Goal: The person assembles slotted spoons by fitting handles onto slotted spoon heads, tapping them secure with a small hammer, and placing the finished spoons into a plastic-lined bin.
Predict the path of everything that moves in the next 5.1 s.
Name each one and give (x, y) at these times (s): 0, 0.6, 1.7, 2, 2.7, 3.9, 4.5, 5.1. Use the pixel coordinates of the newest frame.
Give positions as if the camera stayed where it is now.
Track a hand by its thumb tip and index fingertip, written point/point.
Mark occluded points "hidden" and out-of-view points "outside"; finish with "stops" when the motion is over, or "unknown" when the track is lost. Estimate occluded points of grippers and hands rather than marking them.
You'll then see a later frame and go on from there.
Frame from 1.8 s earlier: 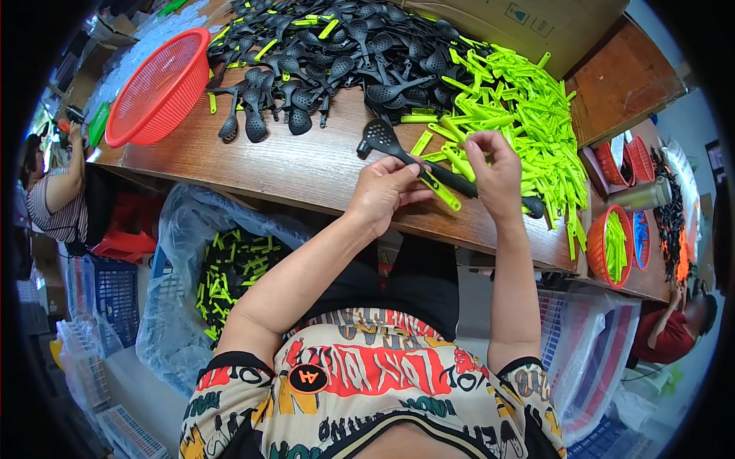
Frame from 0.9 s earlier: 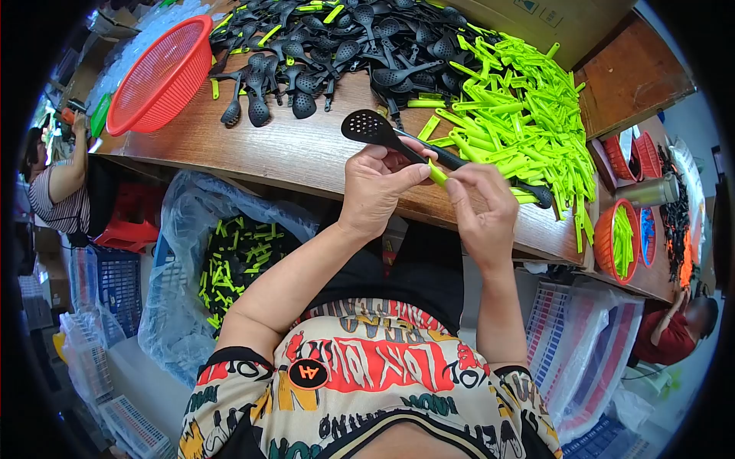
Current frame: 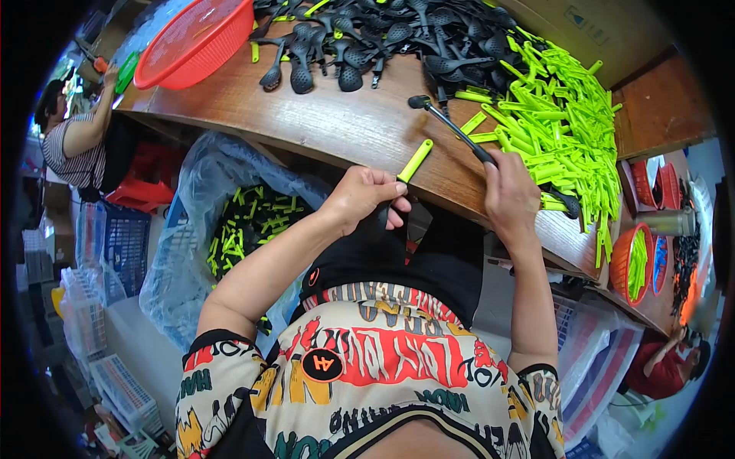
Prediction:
small hammer with black grip: (462, 135) (459, 201) (460, 182) (458, 158) (460, 161) (446, 203) (455, 153) (477, 157)
black slotted spoon head: (382, 213) (376, 217) (346, 216) (353, 219) (367, 226) (350, 233) (350, 237) (357, 259)
lime green handle piece: (415, 162) (411, 162) (397, 165) (394, 161) (416, 214) (395, 170) (391, 171) (407, 194)
lime green handle piece: (415, 161) (411, 160) (397, 164) (394, 160) (416, 213) (395, 169) (391, 170) (407, 193)
left hand: (403, 185)/(404, 194) (398, 186)/(401, 192) (376, 187)/(377, 192) (371, 180)/(381, 189) (399, 224)/(406, 218) (386, 185)/(387, 199) (374, 179)/(390, 196) (394, 209)/(397, 225)
right hand: (490, 167)/(490, 160) (485, 239)/(484, 213) (486, 210)/(484, 188) (484, 187)/(488, 166) (419, 220)/(418, 208) (467, 231)/(465, 213) (473, 177)/(481, 162) outside

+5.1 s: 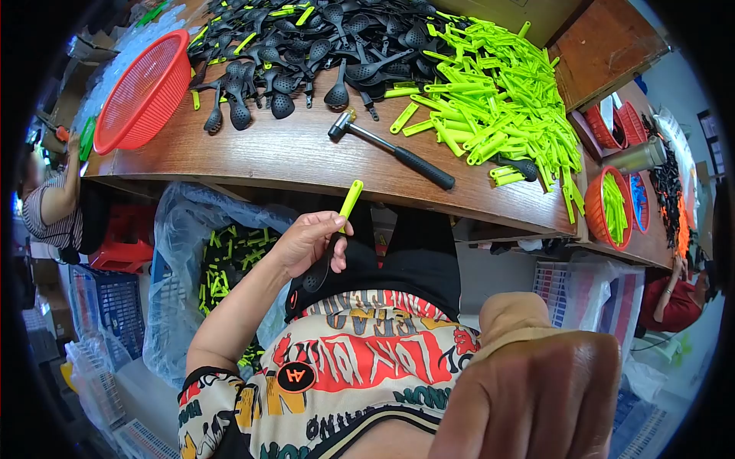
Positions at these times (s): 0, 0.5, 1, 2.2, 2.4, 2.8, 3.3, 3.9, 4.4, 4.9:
black slotted spoon head: (318, 271) (268, 270) hidden hidden hidden hidden hidden hidden hidden hidden
lime green handle piece: (350, 200) (291, 217) hidden hidden hidden hidden hidden hidden hidden hidden
lime green handle piece: (350, 199) (291, 216) hidden hidden hidden hidden hidden hidden hidden hidden
black slotted spoon head: hidden hidden hidden hidden hidden (382, 97) (412, 103) (363, 137) stops
left hand: (341, 217)/(348, 231) (287, 228)/(289, 242) (225, 285)/(220, 289) (359, 82)/(359, 68) (353, 82)/(365, 71) (367, 93)/(383, 91) (380, 126)/(389, 109) (388, 150)/(395, 146) (388, 140)/(396, 136) (394, 147)/(403, 145)
right hand: outside/(563, 434) outside/(579, 429) outside/(585, 419) (631, 443)/(601, 405) (630, 442)/(605, 404) (639, 402)/(602, 389) (441, 150)/(436, 161) (462, 122)/(472, 120) (433, 159)/(433, 152) (434, 171)/(434, 165)

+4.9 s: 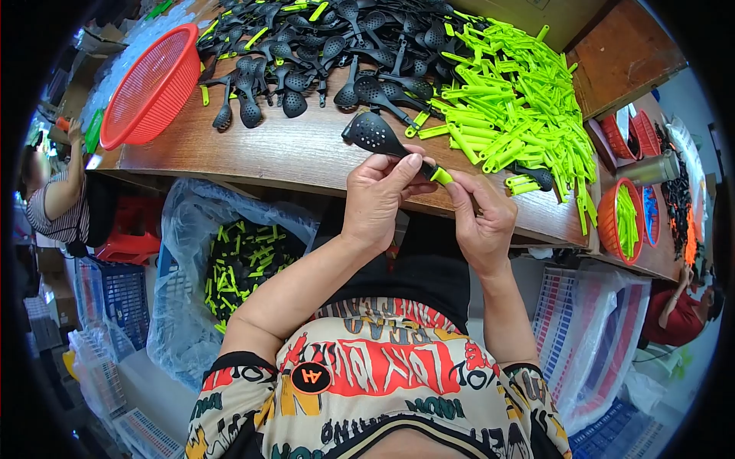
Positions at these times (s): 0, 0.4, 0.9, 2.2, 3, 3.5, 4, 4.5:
small hammer with black grip: (418, 160) (418, 160) (418, 160) (418, 160) (418, 160) (418, 160) (396, 151) (397, 214)
black slotted spoon head: (379, 137) (377, 146) (377, 141) (365, 147) (365, 160) (365, 158) (336, 237) (330, 225)
lime green handle piece: (446, 179) (442, 185) (421, 186) (433, 189) (439, 188) (424, 202) (368, 181) (358, 161)
lime green handle piece: hidden hidden hidden (454, 113) (439, 186) (424, 200) (367, 179) (357, 160)
left hand: (412, 155)/(421, 153) (413, 165)/(423, 161) (406, 161)/(411, 165) (393, 159)/(400, 156) (414, 181)/(410, 159) (371, 174)/(315, 123) (352, 208)/(360, 209) (343, 191)/(347, 203)
right hand: (452, 182)/(453, 175) (447, 185)/(447, 176) (427, 196)/(434, 191) (460, 119)/(458, 118) (438, 185)/(452, 182) (419, 202)/(422, 196) (415, 181)/(421, 155) (425, 233)/(420, 215)

